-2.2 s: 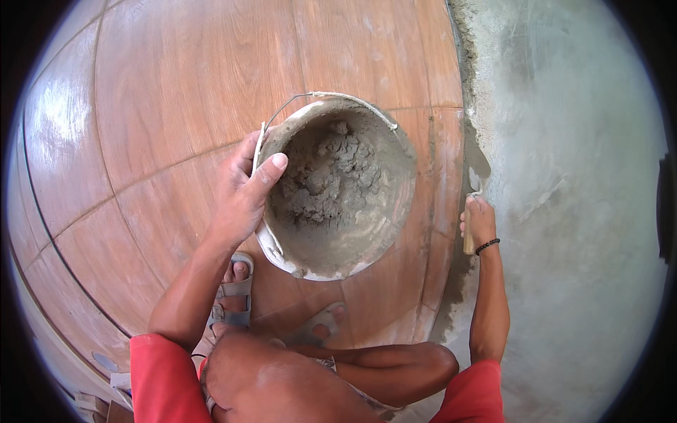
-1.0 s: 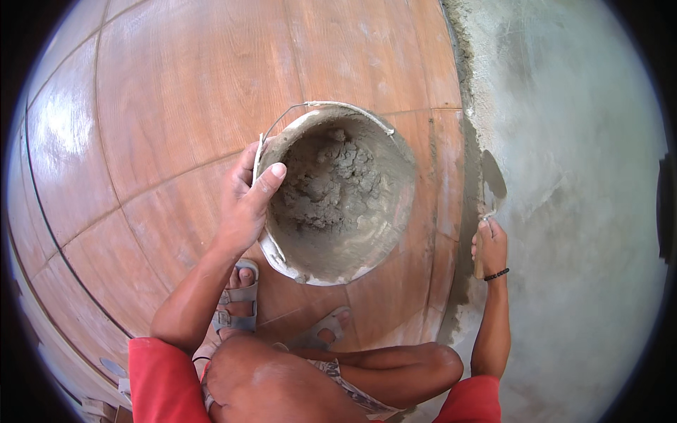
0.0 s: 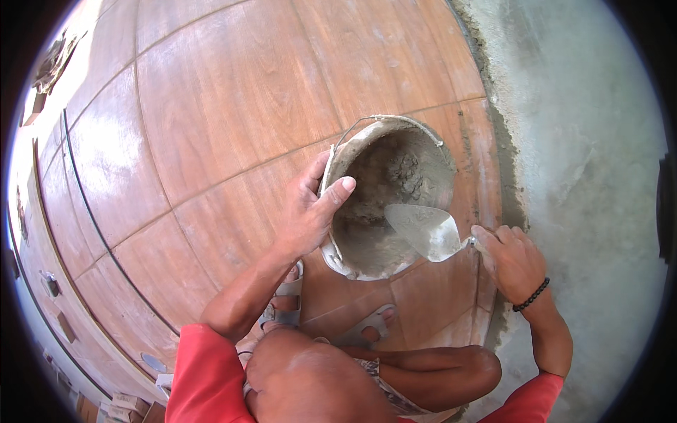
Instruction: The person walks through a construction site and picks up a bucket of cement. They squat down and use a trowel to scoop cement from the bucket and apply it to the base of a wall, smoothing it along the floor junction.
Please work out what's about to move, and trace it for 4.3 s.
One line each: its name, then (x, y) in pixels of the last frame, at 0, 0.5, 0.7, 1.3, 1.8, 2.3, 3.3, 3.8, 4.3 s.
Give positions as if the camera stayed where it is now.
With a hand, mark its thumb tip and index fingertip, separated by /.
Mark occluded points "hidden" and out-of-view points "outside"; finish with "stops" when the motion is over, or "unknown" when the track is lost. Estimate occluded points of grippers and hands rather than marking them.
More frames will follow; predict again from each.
metal trowel with wooden handle: (450, 240) (409, 240) (403, 248) (427, 226) (481, 145) (512, 168) (512, 166) (506, 164) (459, 146)
left hand: (355, 181)/(351, 151) (351, 176)/(346, 148) (353, 177)/(348, 148) (338, 165)/(336, 143) (330, 169)/(327, 145) (332, 169)/(330, 147) (337, 170)/(335, 147) stops
right hand: (492, 255)/(481, 230) (448, 248)/(435, 227) (440, 258)/(428, 237) (445, 251)/(449, 230) (473, 157)/(473, 152) (505, 179)/(501, 173) (507, 176)/(499, 174) (499, 175)/(493, 176) (448, 157)/(453, 156)

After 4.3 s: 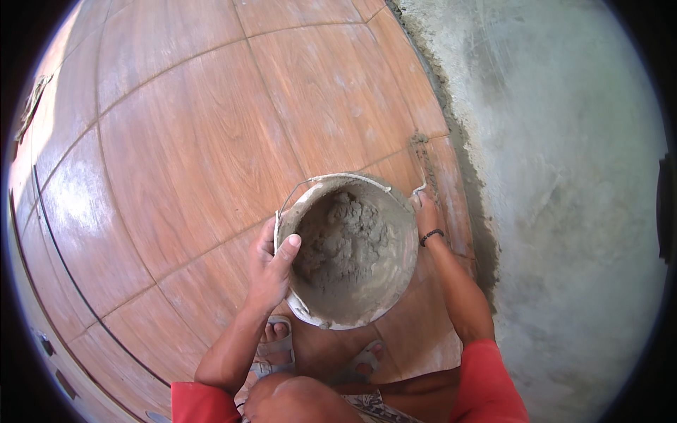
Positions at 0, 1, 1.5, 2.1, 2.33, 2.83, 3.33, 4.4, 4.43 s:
metal trowel with wooden handle: (420, 184) (474, 181) (469, 178) (502, 229) (449, 277) (389, 280) (381, 290) (474, 210) (473, 210)
left hand: (296, 237)/(293, 214) (294, 235)/(292, 213) (297, 233)/(294, 211) (297, 235)/(295, 211) (307, 234)/(303, 207) (317, 232)/(313, 204) (307, 228)/(305, 204) (290, 230)/(285, 208) (289, 230)/(284, 209)
right hand: (411, 198)/(416, 196) (471, 192)/(466, 190) (464, 186)/(460, 188) (493, 258)/(491, 248) (481, 296)/(476, 273) (423, 276)/(407, 260) (420, 289)/(404, 275) (466, 224)/(462, 222) (467, 225)/(463, 222)

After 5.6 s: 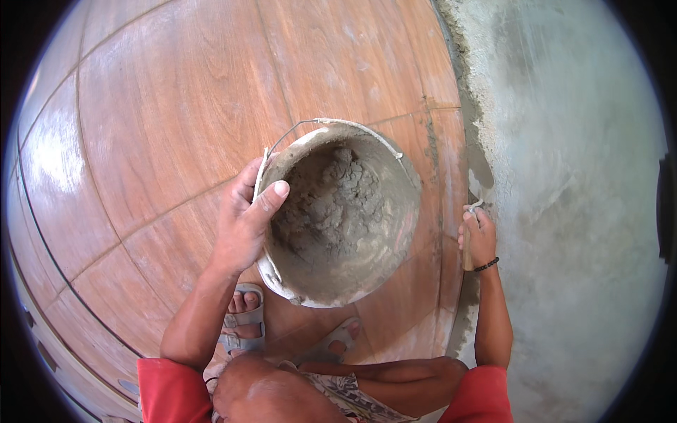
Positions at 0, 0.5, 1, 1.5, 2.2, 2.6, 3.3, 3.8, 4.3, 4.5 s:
metal trowel with wooden handle: (476, 199) (495, 224) (507, 173) (498, 176) (490, 204) (481, 212) (484, 189) (493, 239) (475, 223) (459, 153)
left hand: (288, 183)/(288, 158) (285, 183)/(286, 156) (293, 182)/(293, 156) (292, 183)/(293, 156) (289, 179)/(292, 155) (289, 182)/(291, 157) (282, 210)/(289, 157) (187, 78)/(195, 36) outside outside
right hand: (469, 213)/(466, 210) (486, 241)/(482, 239) (503, 185)/(499, 190) (496, 188)/(491, 193) (487, 215)/(482, 215) (473, 226)/(470, 228) (476, 206)/(473, 207) (485, 261)/(488, 256) (462, 261)/(468, 252) (460, 205)/(464, 193)

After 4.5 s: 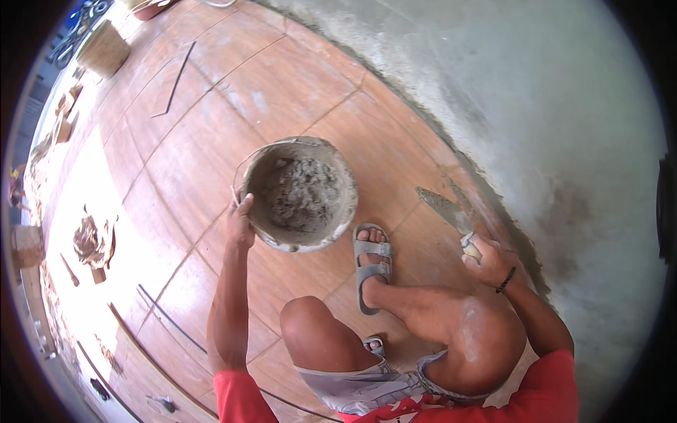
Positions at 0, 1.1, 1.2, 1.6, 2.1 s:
metal trowel with wooden handle: (456, 222) (354, 175) (354, 176) (353, 182) (359, 183)
left hand: (249, 195)/(251, 184) (279, 199)/(274, 181) (281, 201)/(276, 183) stops
right hand: (466, 256)/(469, 246) (381, 191)/(381, 179) (376, 196)/(377, 184) (369, 210)/(372, 205) (371, 212)/(371, 203)

